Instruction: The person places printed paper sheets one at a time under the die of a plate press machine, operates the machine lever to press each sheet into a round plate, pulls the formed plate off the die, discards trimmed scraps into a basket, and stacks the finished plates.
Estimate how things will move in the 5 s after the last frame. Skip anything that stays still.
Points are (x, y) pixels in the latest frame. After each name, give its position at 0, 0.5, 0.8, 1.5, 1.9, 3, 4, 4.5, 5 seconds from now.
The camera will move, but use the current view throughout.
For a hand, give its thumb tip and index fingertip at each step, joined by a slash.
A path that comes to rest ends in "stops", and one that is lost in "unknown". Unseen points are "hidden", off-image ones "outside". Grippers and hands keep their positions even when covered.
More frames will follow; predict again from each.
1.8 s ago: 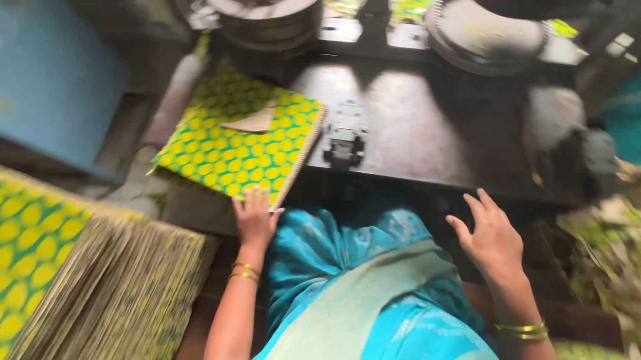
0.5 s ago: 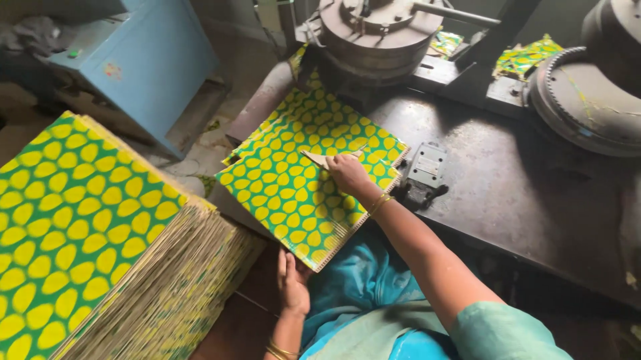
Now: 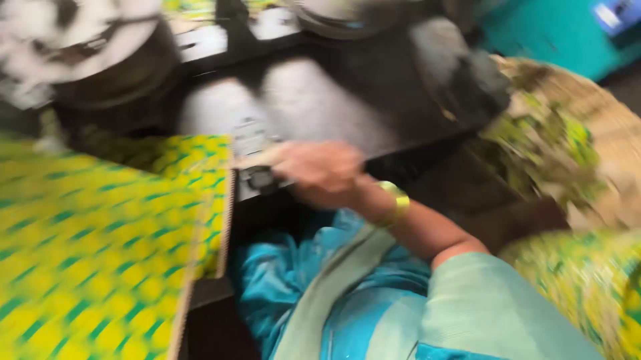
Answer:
green-yellow printed paper sheet / plate: (176, 217) (219, 155) (390, 128) (381, 23) (370, 1) outside (379, 24) stops
black-handled press lever: hidden (537, 102) (537, 102) (537, 102) (537, 102) (537, 102) (543, 123) (537, 124) (537, 126)
right hand: (293, 168)/(283, 167) (613, 146)/outside (384, 215)/(377, 198) (386, 77)/(371, 63) (330, 68)/(332, 35) (313, 60)/(325, 23) (544, 110)/(551, 122) stops

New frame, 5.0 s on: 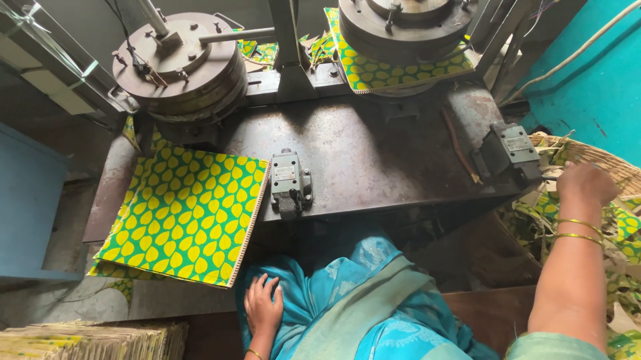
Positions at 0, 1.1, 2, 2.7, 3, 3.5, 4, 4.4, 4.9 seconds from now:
black-handled press lever: (565, 179) (564, 177) (570, 177) (582, 156) stops
bunch of printed paper trimmings: hidden hidden (463, 71) (463, 71) (463, 71) (479, 102) (375, 97) (366, 90) (369, 119)
right hand: (571, 162)/(581, 176) (571, 160)/(581, 175) (575, 161)/(584, 173) (553, 126)/(555, 131) (482, 83)/(485, 83) (468, 106)/(469, 101) (368, 101)/(370, 102) (368, 85)/(369, 97) (370, 124)/(374, 123)

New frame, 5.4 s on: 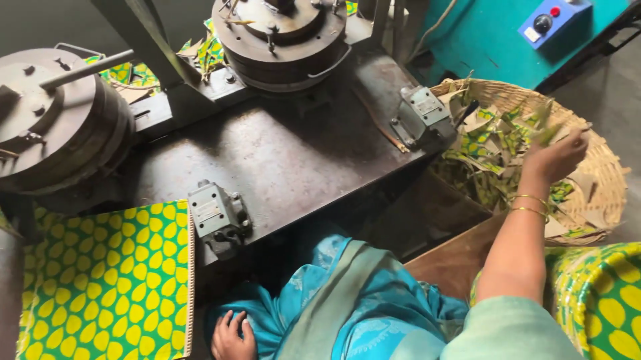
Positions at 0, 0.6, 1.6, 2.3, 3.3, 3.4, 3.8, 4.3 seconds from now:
black-handled press lever: (468, 111) (471, 103) (458, 99) (455, 99) (456, 102) (455, 119) stops
right hand: (540, 133)/(576, 127) (471, 63)/(474, 74) (449, 65)/(456, 79) (446, 65)/(452, 78) (455, 64)/(458, 79) (465, 65)/(465, 80) (327, 127)/(320, 115) (287, 73)/(271, 42)

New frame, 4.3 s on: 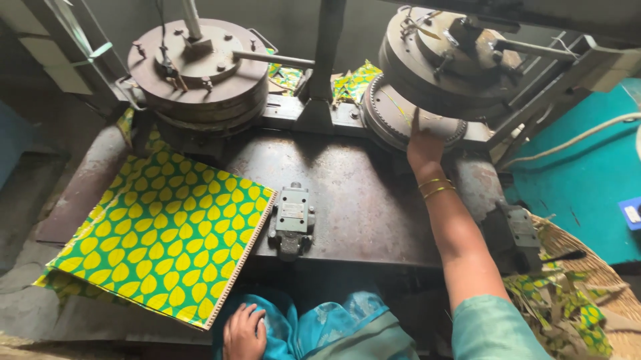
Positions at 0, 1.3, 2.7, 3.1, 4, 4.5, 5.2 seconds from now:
green-yellow printed paper sheet / plate: hidden (398, 189) outside hidden hidden hidden hidden
green-yellow printed paper sheet: (165, 237) (165, 237) (165, 237) (165, 237) (164, 234) (294, 234) (435, 205)
left hand: (261, 322)/(261, 311) (267, 318)/(267, 310) (276, 310)/(277, 300) (217, 329)/(204, 313) (186, 311)/(180, 303) outside (260, 342)/(262, 334)
right hand: (417, 137)/(420, 108) (372, 243)/(367, 229) outside/(547, 359) (361, 343)/(364, 305) (353, 349)/(351, 315) (367, 345)/(385, 326) (437, 255)/(427, 249)

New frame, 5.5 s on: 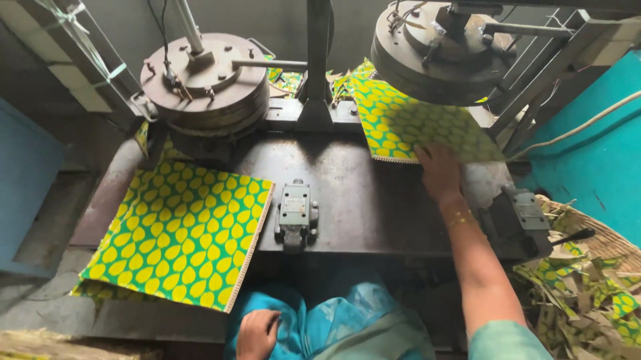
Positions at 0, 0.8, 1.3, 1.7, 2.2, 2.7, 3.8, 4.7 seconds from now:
green-yellow printed paper sheet: (421, 125) (424, 111) (428, 110) (428, 111) (430, 127) stops
black-handled press lever: (574, 237) (574, 237) (574, 237) (574, 237) (574, 237) (574, 243) (576, 262) (579, 261)
right hand: (427, 165)/(416, 148) (377, 140)/(383, 121) (387, 134)/(385, 117) (387, 137)/(386, 119) (410, 153)/(435, 130) (587, 224)/(587, 232) (582, 241)/(585, 256) (584, 242)/(589, 257)

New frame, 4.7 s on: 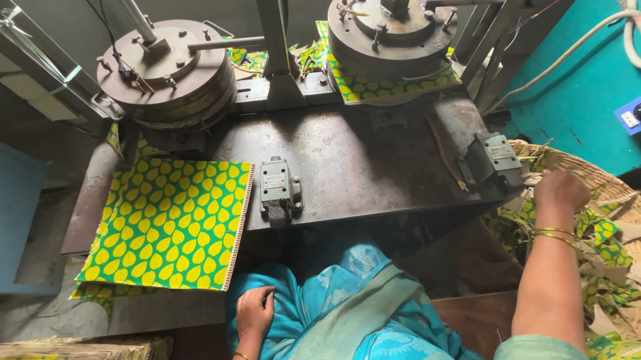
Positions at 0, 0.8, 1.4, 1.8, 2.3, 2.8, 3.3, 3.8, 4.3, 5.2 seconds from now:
black-handled press lever: (543, 186) (544, 185) (546, 185) (546, 182) (556, 171) (556, 171) (556, 171) (556, 171) (556, 171) (557, 166)
bunch of printed paper trimmings: hidden hidden (445, 82) (445, 82) (445, 82) (449, 92) (385, 155) (376, 106) (471, 151) hidden
right hand: (548, 169)/(555, 183) (549, 169)/(557, 184) (551, 169)/(559, 184) (551, 166)/(559, 179) (496, 120)/(502, 121) (443, 93)/(443, 92) (384, 166)/(383, 163) (367, 106)/(364, 112) (476, 159)/(492, 156) (551, 119)/(562, 128)

